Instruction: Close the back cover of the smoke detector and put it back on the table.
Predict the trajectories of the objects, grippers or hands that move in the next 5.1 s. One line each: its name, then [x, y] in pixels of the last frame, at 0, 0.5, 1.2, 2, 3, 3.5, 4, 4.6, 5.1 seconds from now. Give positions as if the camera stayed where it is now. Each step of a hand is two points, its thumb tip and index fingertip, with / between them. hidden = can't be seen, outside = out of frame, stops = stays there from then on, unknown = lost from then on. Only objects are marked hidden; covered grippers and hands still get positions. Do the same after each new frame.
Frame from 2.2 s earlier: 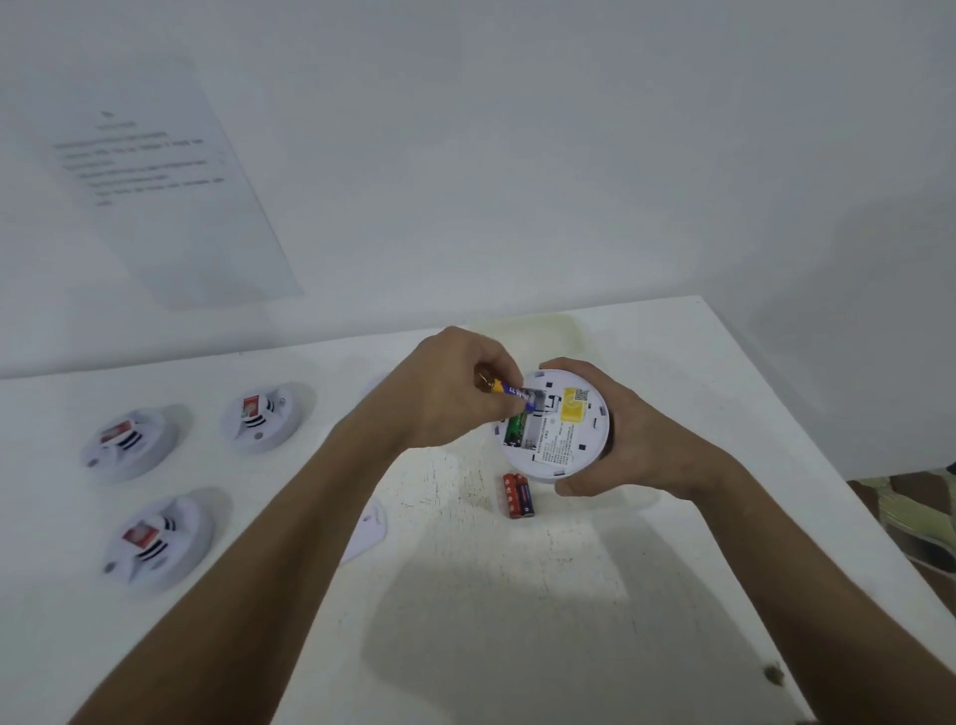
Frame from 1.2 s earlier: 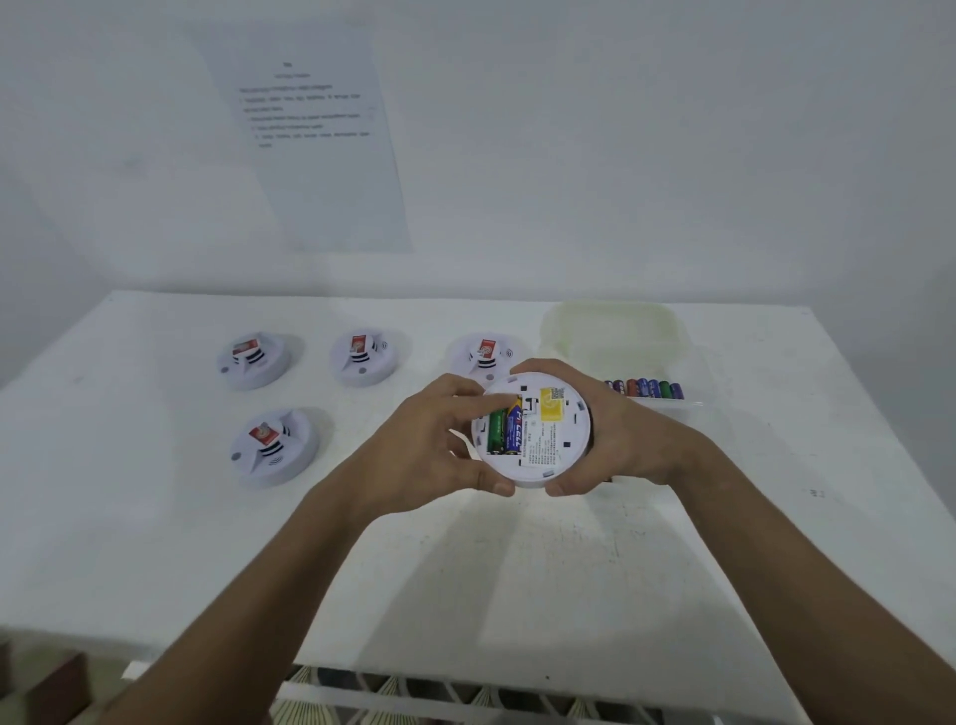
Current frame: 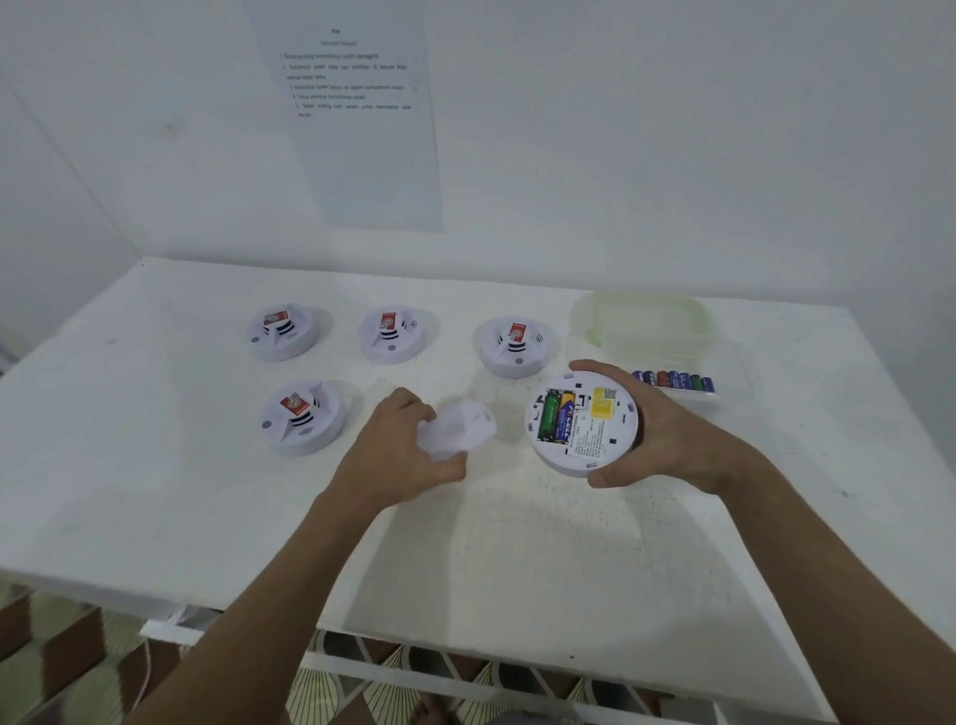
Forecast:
white round smoke detector: [583, 423] [582, 419] [594, 426] [587, 415] [561, 407] [492, 409] [438, 411] [416, 403] [441, 394]
white plastic back cover: [457, 431] [577, 411] [590, 420] [593, 410] hidden hidden hidden hidden hidden
left hand: [463, 463]/[436, 440] [573, 455]/[566, 388] [563, 455]/[584, 383] [558, 447]/[562, 366] [546, 463]/[545, 355] [468, 463]/[475, 363] [410, 464]/[428, 371] [389, 455]/[408, 363] [414, 444]/[425, 356]
right hand: [591, 488]/[567, 378] [593, 484]/[563, 364] [604, 490]/[570, 378] [584, 478]/[585, 363] [564, 478]/[562, 356] [493, 480]/[498, 362] [433, 479]/[449, 363] [411, 468]/[428, 355] [437, 458]/[456, 349]

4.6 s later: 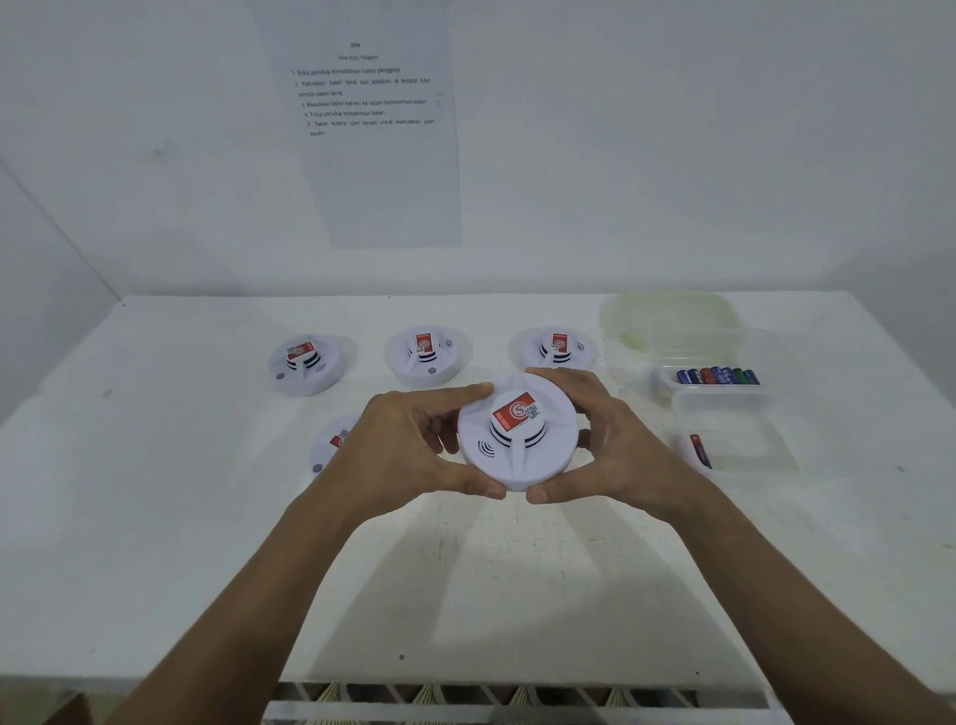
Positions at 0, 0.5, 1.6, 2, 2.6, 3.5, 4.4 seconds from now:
white round smoke detector: [517, 431] [539, 418] [660, 412] [662, 406] [687, 386] [679, 374] [687, 388]
white plastic back cover: hidden hidden hidden hidden hidden [687, 360] [694, 382]
left hand: [505, 491]/[496, 388] [526, 475]/[517, 380] [670, 467]/[649, 385] [671, 460]/[651, 382] [684, 439]/[664, 356] [670, 426]/[669, 326] [678, 417]/[679, 337]
right hand: [527, 502]/[515, 379] [546, 487]/[540, 368] [667, 472]/[648, 368] [667, 466]/[648, 362] [689, 437]/[673, 340] [691, 443]/[670, 319] [684, 464]/[666, 336]

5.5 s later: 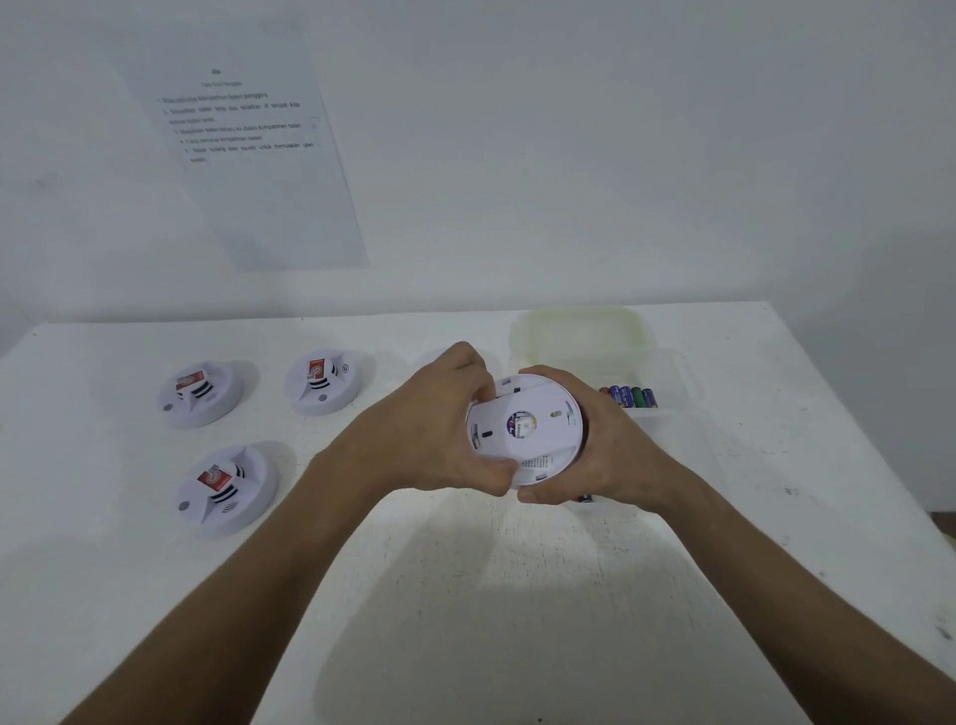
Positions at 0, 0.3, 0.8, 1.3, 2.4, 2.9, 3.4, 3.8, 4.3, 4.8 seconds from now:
white round smoke detector: [527, 429] [550, 421] [555, 443] [554, 448] [551, 450] [546, 457] [542, 456] [544, 455] [550, 453] [573, 438]
blue and yellow battery: hidden [532, 418] [536, 440] [533, 448] [533, 447] [526, 453] [524, 452] [524, 452] [532, 452] [554, 434]
white plastic back cover: [521, 425] [470, 361] [460, 480] [464, 502] stops
left hand: [512, 472]/[490, 413] [477, 408]/[440, 372] [461, 518]/[427, 488] [519, 422]/[511, 421] [514, 434]/[521, 429] [509, 441]/[516, 439] [507, 442]/[520, 438] [508, 438]/[521, 438] [529, 433]/[522, 435] [523, 447]/[541, 383]
right hand: [522, 489]/[512, 382] [542, 488]/[541, 374] [555, 514]/[543, 398] [550, 520]/[538, 397] [548, 521]/[541, 409] [539, 526]/[538, 417] [537, 523]/[534, 413] [539, 526]/[534, 416] [545, 527]/[541, 409] [568, 507]/[562, 404]

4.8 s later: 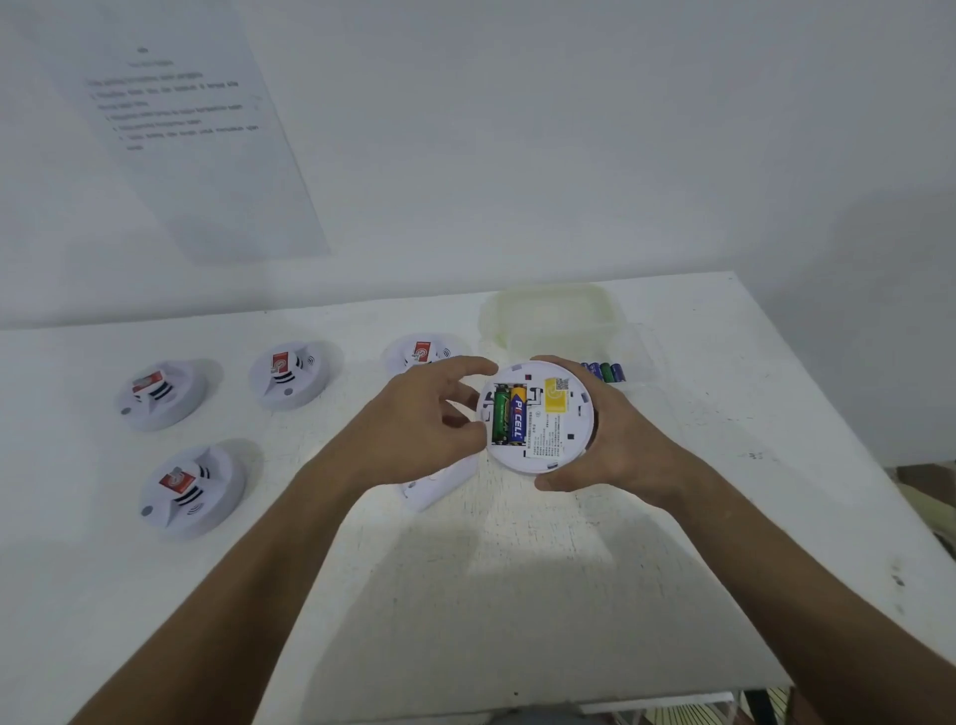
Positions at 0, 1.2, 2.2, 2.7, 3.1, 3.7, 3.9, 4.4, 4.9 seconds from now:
white round smoke detector: [538, 417] [516, 403] [500, 412] [491, 425] [498, 418] [481, 421] [462, 424] [405, 432] [334, 450]
blue and yellow battery: [518, 414] [498, 402] hidden hidden hidden hidden hidden hidden hidden
white plastic back cover: [438, 483] [391, 412] [491, 403] [490, 416] hidden hidden hidden hidden hidden
left hand: [487, 429]/[503, 363] [401, 451]/[374, 426] [487, 443]/[485, 364] [463, 450]/[484, 373] [450, 436]/[447, 353] [470, 484]/[462, 367] [451, 485]/[449, 377] [391, 494]/[392, 394] [318, 510]/[324, 418]
right hand: [534, 485]/[526, 383] [518, 473]/[505, 365] [501, 476]/[485, 362] [500, 492]/[475, 373] [496, 481]/[487, 365] [493, 491]/[480, 364] [475, 497]/[459, 371] [416, 505]/[406, 381] [341, 524]/[345, 397]

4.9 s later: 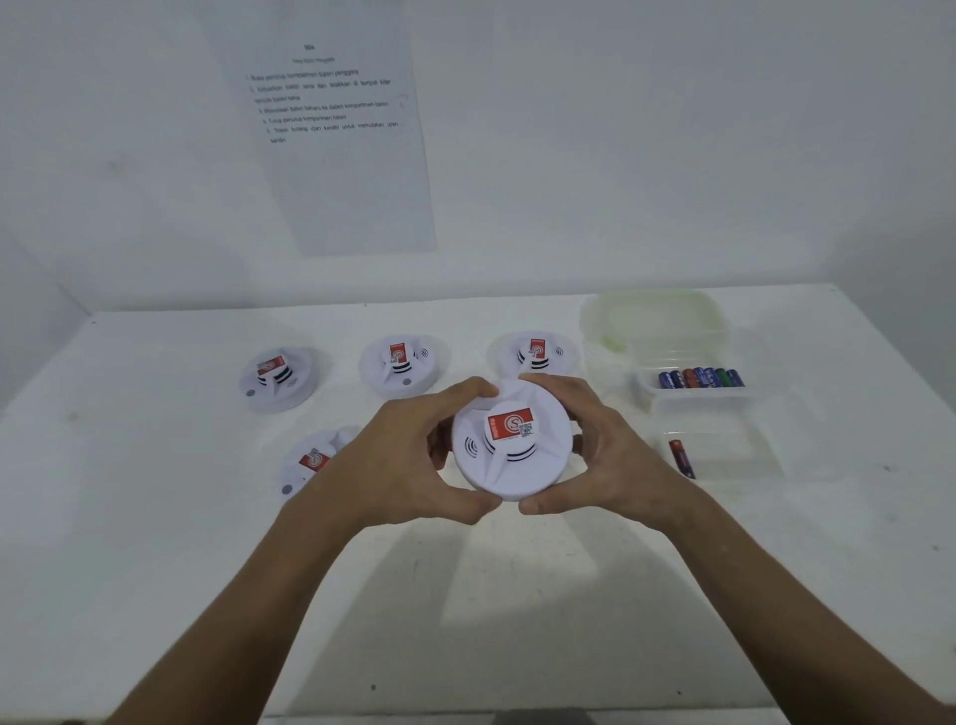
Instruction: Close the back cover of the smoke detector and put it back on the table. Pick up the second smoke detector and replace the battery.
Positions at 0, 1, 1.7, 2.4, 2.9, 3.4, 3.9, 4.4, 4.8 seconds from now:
white round smoke detector: [511, 437] [474, 443] [479, 443] [473, 453] [476, 454] [473, 451] [470, 449] [481, 458] [481, 458]
left hand: [500, 494]/[506, 404] [463, 496]/[467, 396] [473, 496]/[476, 394] [466, 506]/[464, 400] [466, 504]/[465, 401] [468, 498]/[466, 407] [469, 494]/[465, 430] [450, 484]/[431, 415] [309, 512]/[299, 452]
right hand: [519, 509]/[512, 386] [480, 502]/[484, 392] [487, 504]/[484, 391] [476, 511]/[471, 393] [480, 513]/[484, 403] [478, 508]/[480, 410] [473, 501]/[479, 419] [459, 485]/[482, 391] [338, 518]/[326, 447]

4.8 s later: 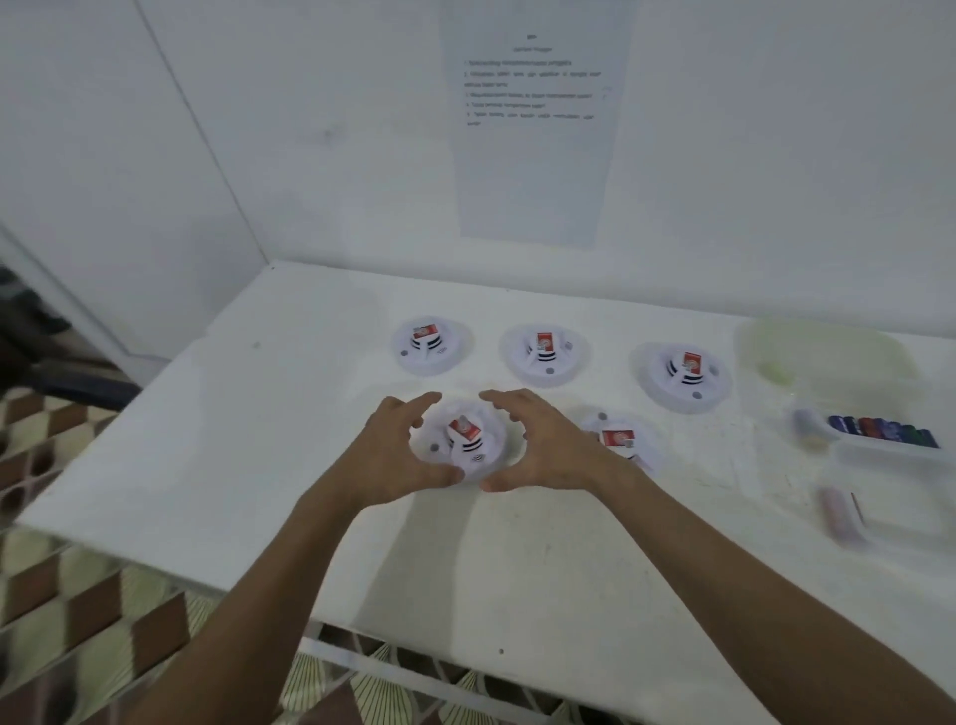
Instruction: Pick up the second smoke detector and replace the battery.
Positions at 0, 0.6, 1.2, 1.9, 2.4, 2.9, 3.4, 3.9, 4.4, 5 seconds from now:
white round smoke detector: [465, 439] [508, 435] [833, 443] [903, 465] [886, 413] [932, 456] [913, 461] [914, 478] [921, 472] [904, 495]
white plastic back cover: hidden hidden [821, 436] [907, 462] [893, 404] [938, 448] [917, 452] [917, 471] [924, 466] [917, 488]
left hand: [464, 475]/[454, 416] [494, 473]/[504, 410] [794, 492]/[795, 376] [860, 510]/[884, 395] [913, 478]/[838, 371] [925, 472]/[903, 379] [923, 499]/[911, 404] [900, 512]/[919, 425] [935, 522]/[899, 422] [916, 544]/[855, 451]
right hand: [480, 486]/[475, 417] [505, 485]/[507, 376] [821, 514]/[834, 387] [912, 549]/[899, 403] [908, 488]/[911, 379] [904, 538]/[903, 394] [883, 552]/[898, 396] [903, 560]/[885, 415] [905, 549]/[887, 415] [901, 565]/[883, 430]

